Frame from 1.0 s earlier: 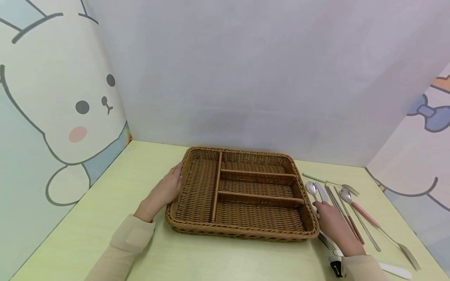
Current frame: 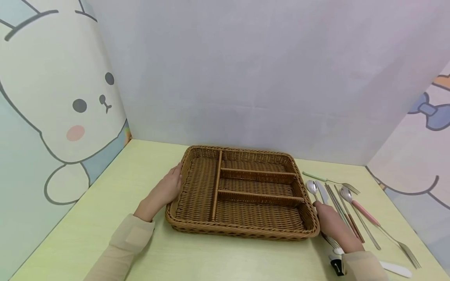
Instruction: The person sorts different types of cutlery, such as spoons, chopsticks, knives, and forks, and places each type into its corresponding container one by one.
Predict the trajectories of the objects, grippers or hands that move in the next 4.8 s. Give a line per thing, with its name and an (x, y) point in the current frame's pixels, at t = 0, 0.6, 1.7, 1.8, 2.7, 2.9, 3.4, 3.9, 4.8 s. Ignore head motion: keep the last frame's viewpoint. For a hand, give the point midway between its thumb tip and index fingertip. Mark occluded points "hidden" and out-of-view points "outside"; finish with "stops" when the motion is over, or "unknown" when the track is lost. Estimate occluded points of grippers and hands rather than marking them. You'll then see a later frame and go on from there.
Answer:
fork with pale blue handle: (323, 229) (322, 218) (311, 197) (307, 197) (274, 211) (270, 215) (266, 218) stops
right hand: (318, 216) (322, 217) (318, 201) (313, 201) (276, 215) (272, 218) (266, 221) (265, 222) (268, 218)

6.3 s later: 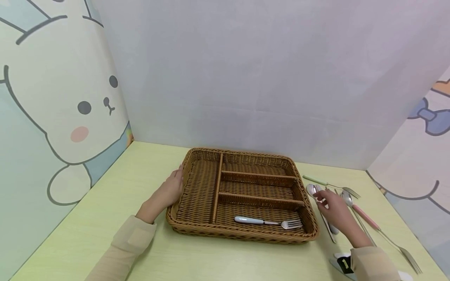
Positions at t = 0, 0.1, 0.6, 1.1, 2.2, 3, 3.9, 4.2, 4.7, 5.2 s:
all-steel spoon: (321, 212) (321, 212) (321, 210) (321, 211) (318, 211) (322, 210) (325, 198) (319, 193) (301, 186) (287, 186)
right hand: (319, 203) (320, 205) (323, 211) (325, 213) (325, 217) (330, 220) (333, 208) (327, 202) (312, 195) (298, 191)

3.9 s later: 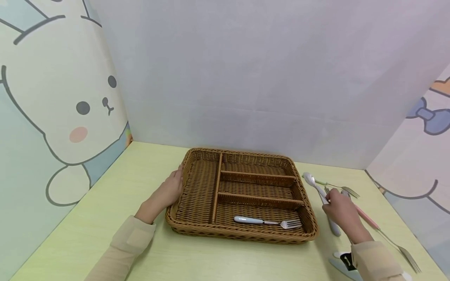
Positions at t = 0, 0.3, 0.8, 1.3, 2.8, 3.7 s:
all-steel spoon: (325, 197) (318, 193) (300, 185) (286, 186) (263, 194) (260, 195)
right hand: (332, 207) (326, 202) (311, 194) (298, 191) (272, 200) (269, 196)

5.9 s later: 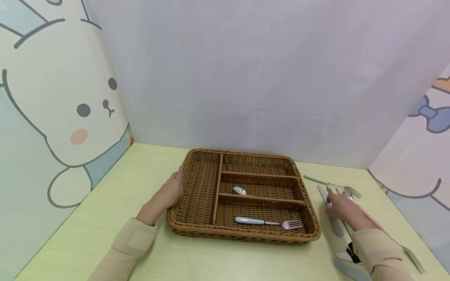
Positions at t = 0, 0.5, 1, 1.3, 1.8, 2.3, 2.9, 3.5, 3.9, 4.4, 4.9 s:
pale gray-blue table knife: hidden (329, 210) (328, 210) (329, 208) (331, 201) (327, 195) (305, 188) (275, 179) (251, 180) (229, 183) (220, 183)

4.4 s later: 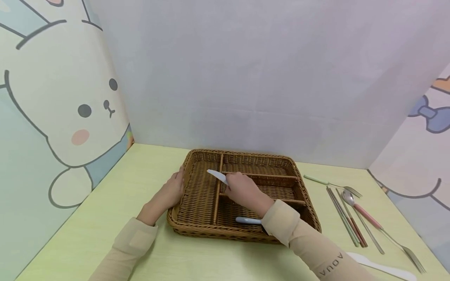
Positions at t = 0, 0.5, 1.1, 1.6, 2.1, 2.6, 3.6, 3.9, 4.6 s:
pale gray-blue table knife: (229, 183) (221, 183) (213, 185) (205, 191) (204, 194) stops
right hand: (227, 188) (217, 184) (206, 180) (203, 200) (201, 201) (209, 194) (269, 179) (291, 179) (326, 197)

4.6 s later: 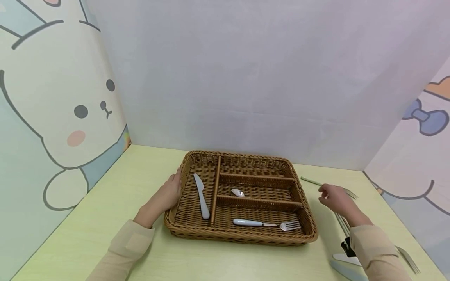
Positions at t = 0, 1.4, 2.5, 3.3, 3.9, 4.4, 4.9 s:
green-handled metal chopstick: (340, 221) hidden (328, 195) (305, 179) (286, 172) (273, 171) (266, 172)

